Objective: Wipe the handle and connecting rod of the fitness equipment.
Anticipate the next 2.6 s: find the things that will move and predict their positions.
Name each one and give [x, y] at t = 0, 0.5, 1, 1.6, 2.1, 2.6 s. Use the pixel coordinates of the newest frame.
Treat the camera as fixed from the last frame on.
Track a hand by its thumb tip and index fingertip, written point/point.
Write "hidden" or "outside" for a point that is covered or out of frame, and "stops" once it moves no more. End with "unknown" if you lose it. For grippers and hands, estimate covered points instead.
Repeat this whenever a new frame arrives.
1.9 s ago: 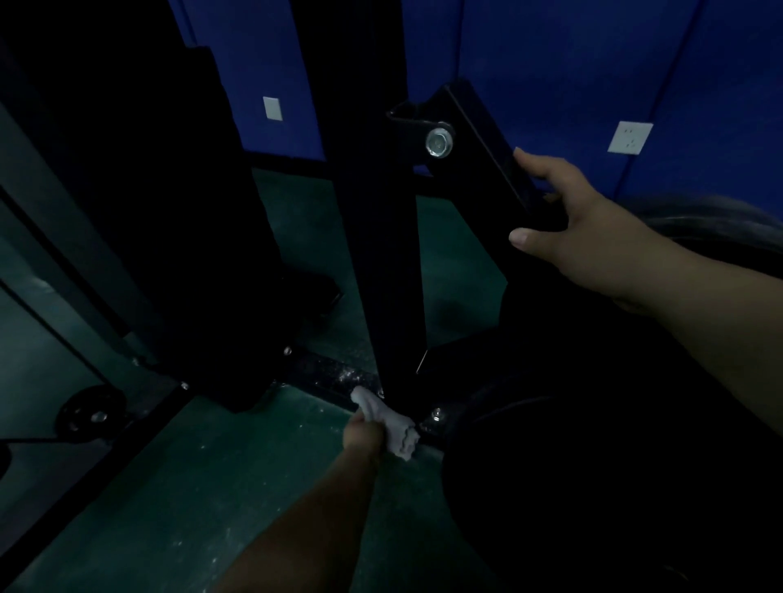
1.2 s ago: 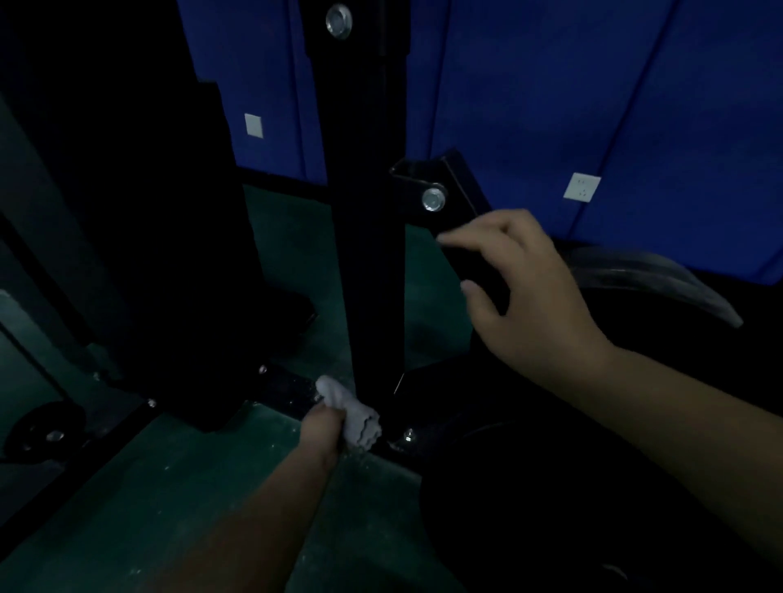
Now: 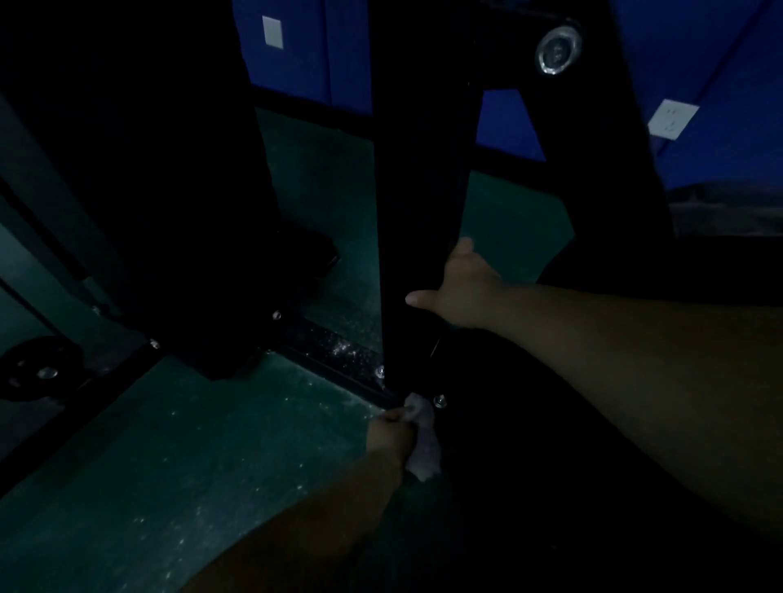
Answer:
light grey cloth: [422, 437] [429, 434] [375, 368] [312, 328] [325, 319] [312, 316]
left hand: [411, 430]/[417, 419] [363, 428]/[364, 411] [386, 374]/[380, 368] [314, 351]/[319, 322] [318, 350]/[326, 315] [311, 346]/[314, 313]

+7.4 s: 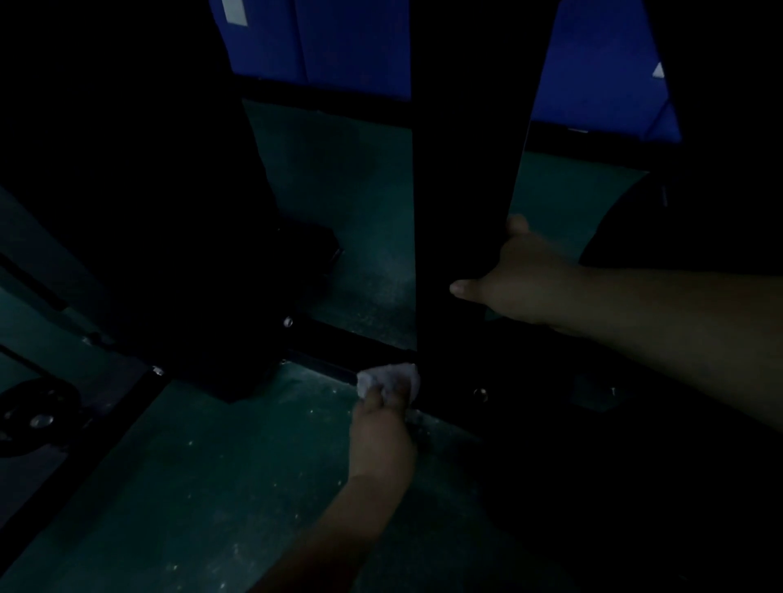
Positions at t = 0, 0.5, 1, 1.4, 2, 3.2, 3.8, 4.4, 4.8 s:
light grey cloth: hidden [428, 409] [392, 386] [388, 368] hidden hidden hidden hidden hidden
right hand: [455, 286]/[496, 238] [452, 289]/[497, 239] [447, 286]/[492, 229] [467, 270]/[514, 234] unknown

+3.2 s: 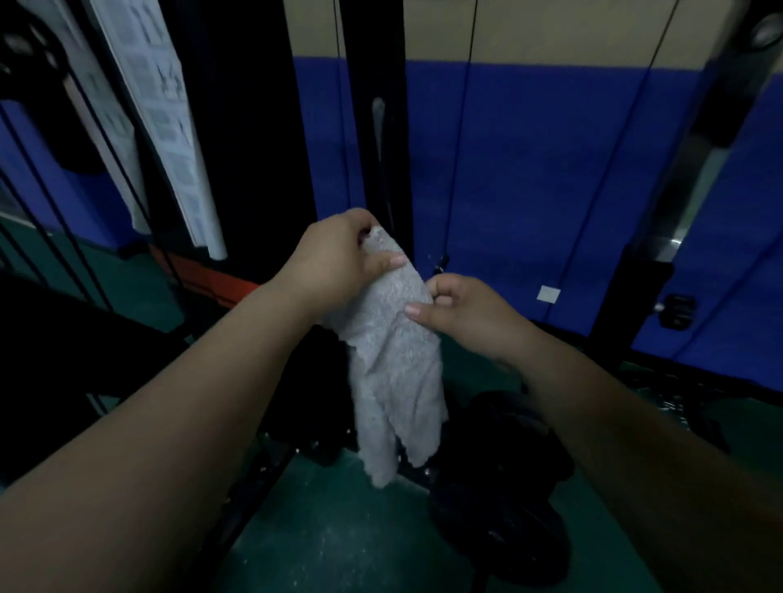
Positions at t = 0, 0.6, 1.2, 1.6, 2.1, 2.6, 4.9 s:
light grey cloth: [391, 348] [391, 233] [376, 156] [329, 90] [364, 114] [375, 41] [394, 285]
left hand: [404, 254]/[388, 239] [397, 188]/[388, 169] [363, 100]/[359, 109] [317, 82]/[312, 70] [358, 140]/[349, 97] [368, 70]/[360, 30] [392, 298]/[391, 295]
right hand: [403, 307]/[409, 308] [401, 165]/[401, 147] [375, 115]/[362, 110] [408, 92]/[403, 79] [400, 132]/[391, 115] [400, 139]/[399, 112] [401, 233]/[395, 218]

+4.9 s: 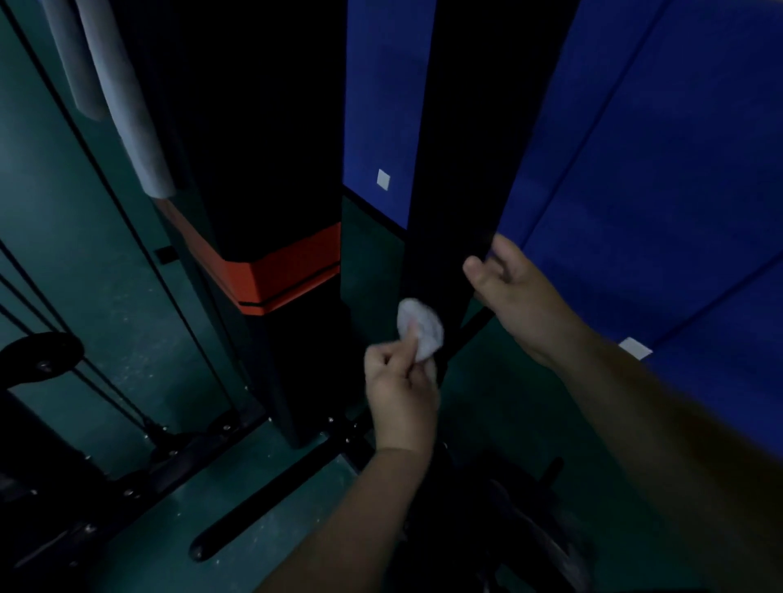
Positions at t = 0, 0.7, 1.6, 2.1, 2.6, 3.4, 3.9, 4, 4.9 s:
light grey cloth: [421, 328] [377, 368] [393, 364] [390, 404] [396, 403] [329, 452] [345, 428] [365, 425] [376, 401]
left hand: [407, 350]/[411, 340] [385, 373]/[380, 369] [385, 367]/[383, 376] [371, 415]/[387, 395] [404, 400]/[372, 383] [340, 452]/[316, 442] [346, 443]/[329, 409] [366, 436]/[343, 399] [372, 380]/[357, 379]
right hand: [461, 258]/[459, 225] [433, 308]/[447, 271] stops

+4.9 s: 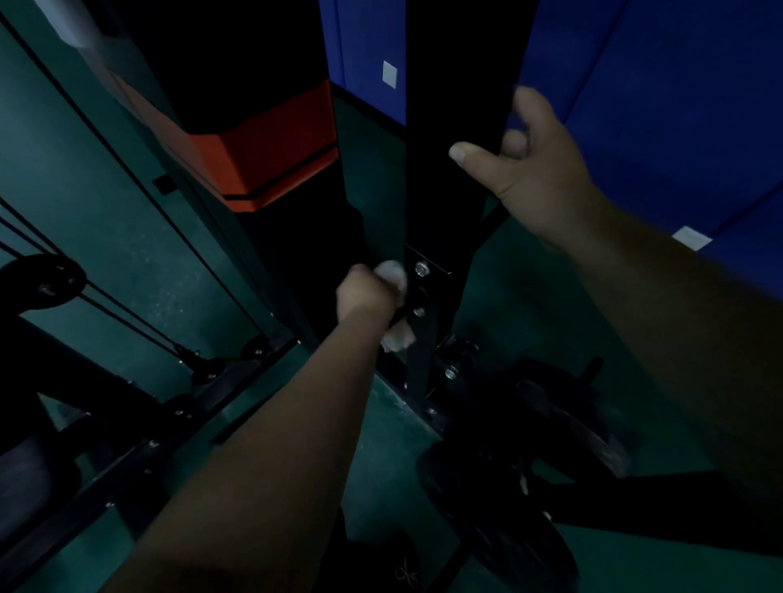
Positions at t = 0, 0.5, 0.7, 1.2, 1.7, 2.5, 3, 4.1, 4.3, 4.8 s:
light grey cloth: [395, 300] [420, 300] [394, 303] [405, 275] outside hidden hidden hidden hidden hidden
left hand: [389, 276]/[373, 278] [409, 303]/[428, 296] [382, 287]/[384, 283] [385, 253]/[384, 249] outside unknown
right hand: [452, 143]/[475, 94] [454, 144]/[479, 92] [453, 143]/[476, 94] [451, 150]/[467, 93] outside unknown

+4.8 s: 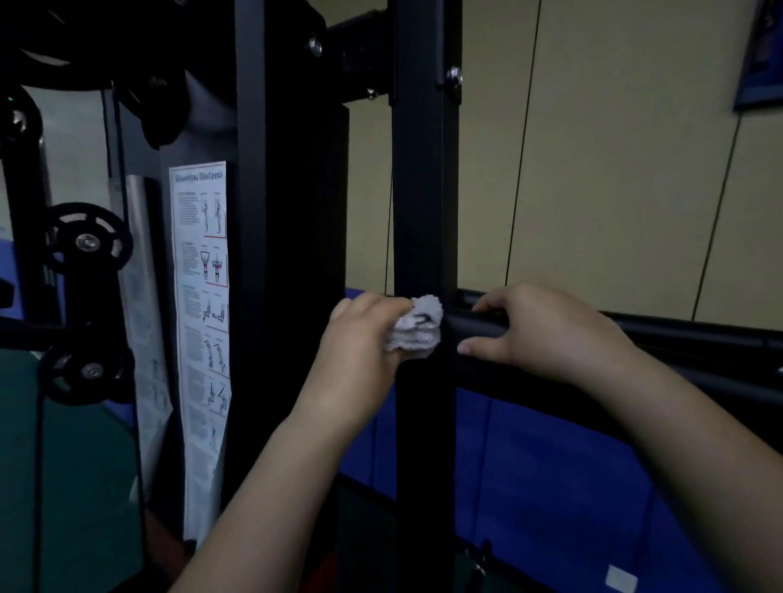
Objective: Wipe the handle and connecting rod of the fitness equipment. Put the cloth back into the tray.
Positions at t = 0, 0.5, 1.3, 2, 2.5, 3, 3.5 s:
light grey cloth: [416, 328] [391, 378] [376, 418] outside hidden hidden hidden
left hand: [397, 340]/[407, 298] [396, 371]/[374, 359] [399, 403]/[365, 396] outside unknown
right hand: [452, 345]/[468, 309] [453, 345]/[469, 307] [470, 351]/[475, 308] outside unknown

